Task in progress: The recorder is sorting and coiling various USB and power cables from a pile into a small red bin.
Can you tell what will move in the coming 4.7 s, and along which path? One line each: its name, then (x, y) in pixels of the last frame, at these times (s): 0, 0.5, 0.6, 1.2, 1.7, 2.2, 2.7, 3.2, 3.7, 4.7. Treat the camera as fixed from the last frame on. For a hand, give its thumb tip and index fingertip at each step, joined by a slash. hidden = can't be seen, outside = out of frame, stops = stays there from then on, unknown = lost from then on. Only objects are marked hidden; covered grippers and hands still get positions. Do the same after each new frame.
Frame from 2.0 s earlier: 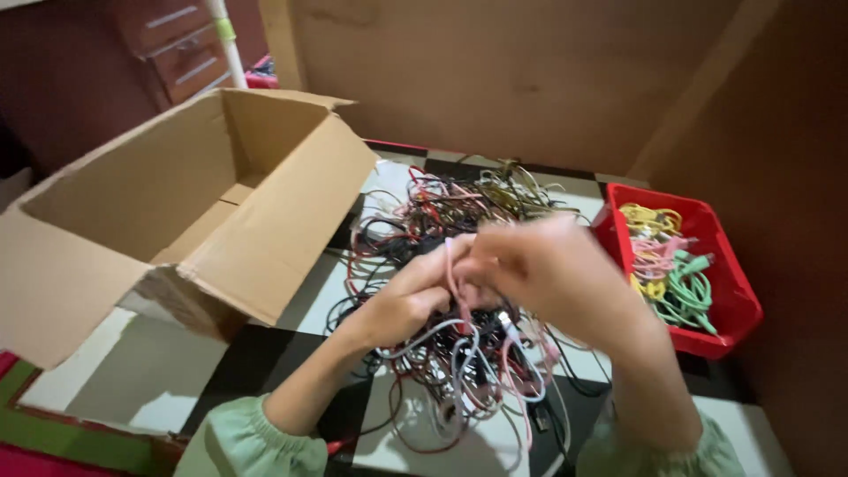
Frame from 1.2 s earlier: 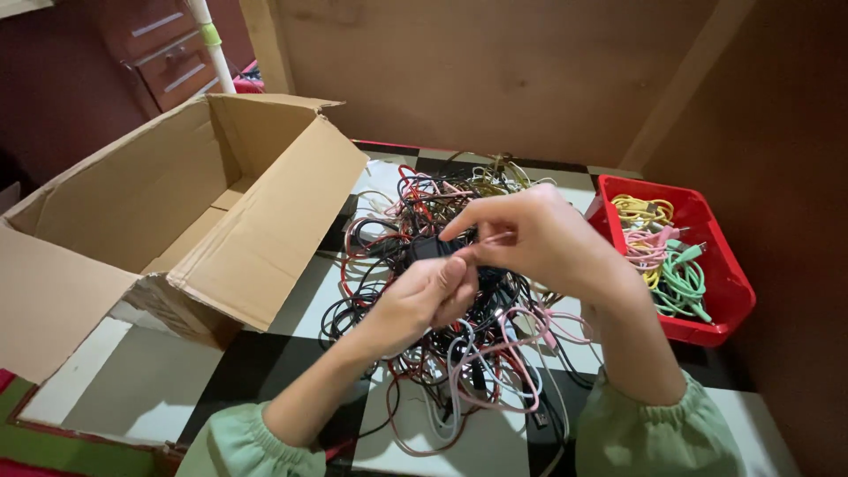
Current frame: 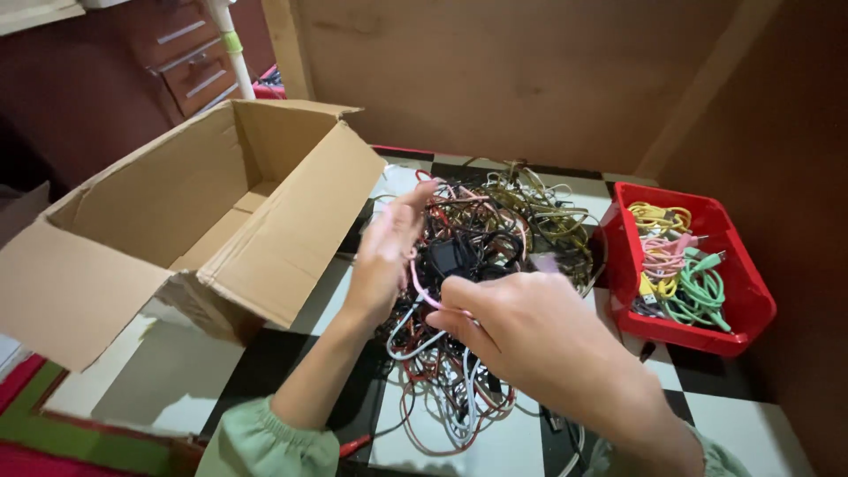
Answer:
pink USB cable: (420, 285) (462, 253) (449, 247) (409, 274) (468, 285) (465, 271) (428, 236) (433, 249) (465, 275) (435, 268)
left hand: (393, 201)/(414, 176) (452, 260)/(468, 310) (440, 259)/(441, 303) (384, 204)/(440, 216) (451, 260)/(461, 328) (487, 293)/(521, 276) (448, 258)/(456, 180) (451, 246)/(462, 198) (443, 252)/(431, 307) (409, 230)/(436, 261)
right hand: (444, 321)/(464, 314) (486, 231)/(516, 231) (477, 229)/(505, 234) (459, 301)/(467, 306) (467, 261)/(508, 249) (471, 220)/(483, 233) (473, 291)/(480, 293) (456, 297)/(477, 299) (458, 249)/(457, 250) (450, 268)/(449, 266)

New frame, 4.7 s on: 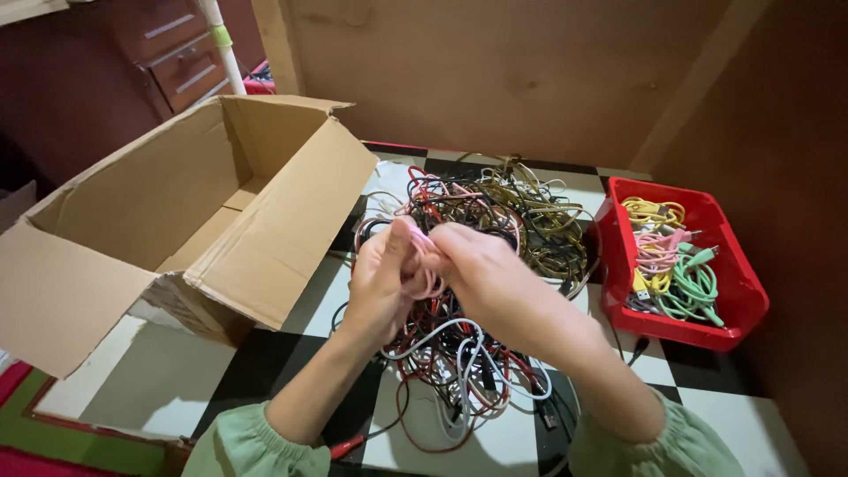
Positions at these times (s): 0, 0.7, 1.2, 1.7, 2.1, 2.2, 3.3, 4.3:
pink USB cable: (423, 265) (437, 264) (426, 227) (419, 216) (433, 214) (436, 210) (412, 213) (423, 227)
left hand: (395, 226)/(425, 257) (411, 237)/(440, 265) (422, 227)/(430, 228) (402, 211)/(414, 222) (427, 227)/(433, 218) (426, 223)/(426, 222) (395, 206)/(412, 202) (401, 212)/(421, 223)
right hand: (437, 264)/(436, 263) (455, 278)/(452, 259) (440, 226)/(438, 214) (435, 214)/(434, 211) (454, 206)/(443, 191) (457, 202)/(444, 189) (450, 229)/(432, 195) (436, 231)/(430, 210)

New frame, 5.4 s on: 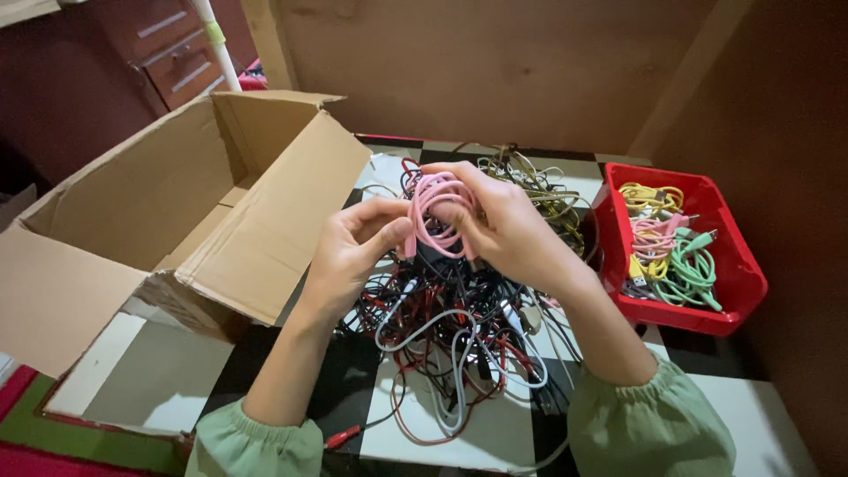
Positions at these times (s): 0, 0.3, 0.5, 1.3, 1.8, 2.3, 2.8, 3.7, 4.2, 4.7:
pink USB cable: (440, 213) (421, 219) (421, 217) (406, 222) (412, 210) (409, 207) (417, 205) (403, 225) (414, 224) (418, 214)
left hand: (406, 223)/(421, 212) (417, 226)/(442, 219) (402, 217)/(428, 207) (377, 201)/(405, 212) (395, 211)/(422, 218) (405, 219)/(425, 231) (389, 202)/(425, 212) (370, 208)/(409, 219) (387, 211)/(423, 211) (396, 208)/(408, 224)
right hand: (436, 201)/(425, 171) (433, 204)/(437, 202) (431, 195)/(434, 215) (438, 238)/(420, 214) (444, 198)/(438, 204) (431, 218)/(438, 208) (466, 192)/(458, 198) (431, 216)/(428, 197) (423, 213)/(421, 189) (438, 195)/(428, 194)

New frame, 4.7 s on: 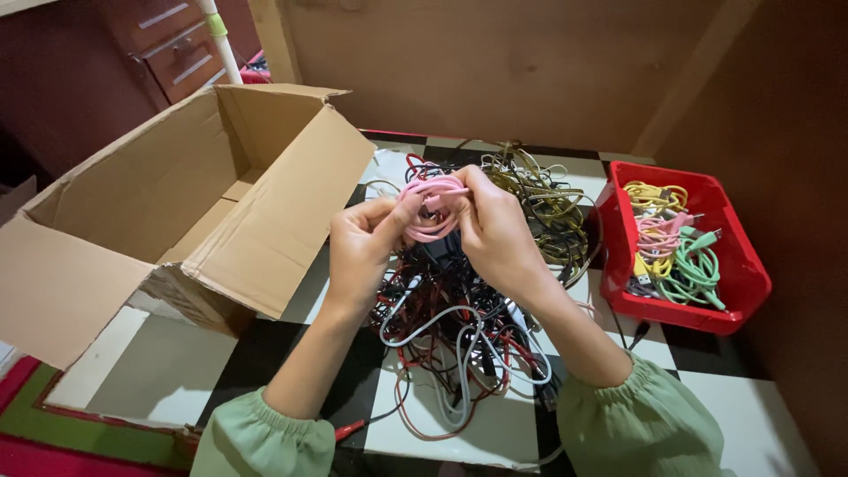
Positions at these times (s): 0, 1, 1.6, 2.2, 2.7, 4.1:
pink USB cable: (432, 209) (406, 214) (427, 239) (514, 224) (732, 203) (691, 194)
left hand: (411, 203)/(422, 220) (374, 190)/(394, 197) (412, 213)/(425, 223) (482, 230)/(485, 210) (658, 251)/(650, 207) (661, 217)/(647, 200)
right hand: (454, 191)/(443, 190) (446, 229)/(436, 215) (452, 223)/(435, 209) (533, 204)/(526, 202) (758, 174)/(751, 175) (705, 176)/(715, 174)

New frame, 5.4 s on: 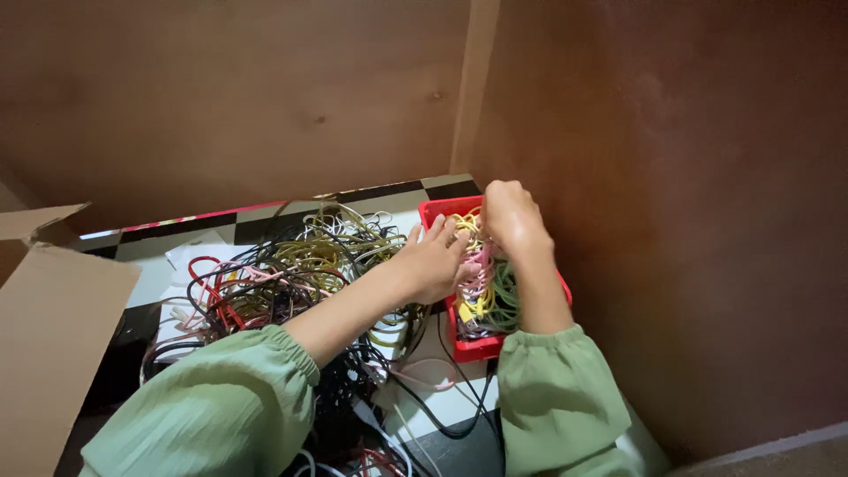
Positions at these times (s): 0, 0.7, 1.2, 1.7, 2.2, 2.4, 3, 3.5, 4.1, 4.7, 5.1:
pink USB cable: hidden hidden hidden hidden hidden hidden (324, 329) (287, 201) (179, 131) outside outside
left hand: (476, 268)/(467, 230) (461, 259)/(460, 222) (447, 266)/(435, 247) (444, 291)/(437, 253) (360, 289)/(365, 281) (262, 330)/(264, 324) (201, 420)/(208, 408) (204, 395)/(197, 365) (155, 230)/(55, 164) (145, 457)/(166, 433) (189, 444)/(174, 425)
right hand: (489, 222)/(494, 215) (511, 195)/(510, 191) (492, 212)/(493, 202) (476, 221)/(467, 221) (349, 289)/(356, 277) (252, 382)/(259, 360) (317, 336)/(332, 319) (330, 190)/(322, 200) (554, 125)/(447, 126) outside/(45, 447) outside

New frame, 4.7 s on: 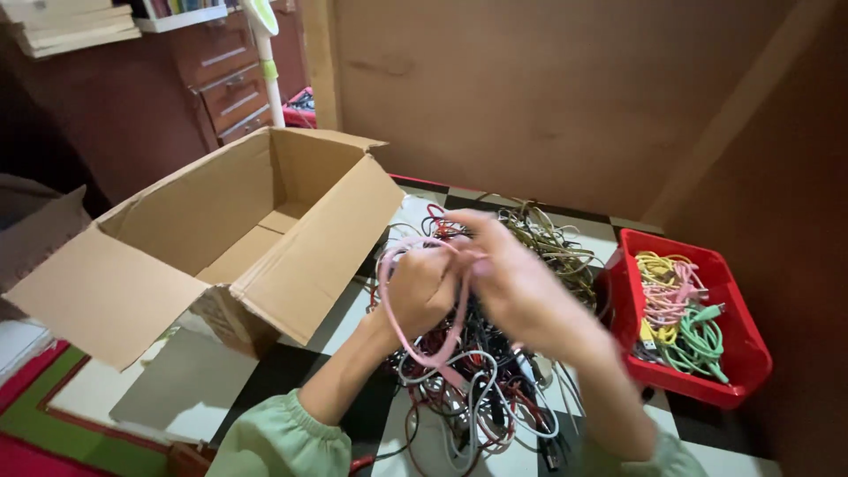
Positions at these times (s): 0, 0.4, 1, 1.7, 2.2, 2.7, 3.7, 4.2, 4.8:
pink USB cable: (431, 285) (455, 321) (471, 329) (464, 269) (514, 283) (446, 289) (476, 272) (419, 264) (450, 278)
left hand: (466, 266)/(474, 262) (473, 279)/(466, 265) (441, 258)/(462, 288) (473, 290)/(484, 300) (495, 340)/(501, 338) (456, 312)/(473, 273) (458, 295)/(479, 328) (445, 247)/(460, 208) (459, 283)/(461, 319)
right hand: (474, 269)/(452, 226) (464, 306)/(445, 293) (488, 339)/(454, 237) (471, 239)/(461, 225) (526, 229)/(514, 222) (467, 281)/(468, 288) (482, 256)/(511, 250) (461, 295)/(471, 309) (456, 265)/(499, 281)

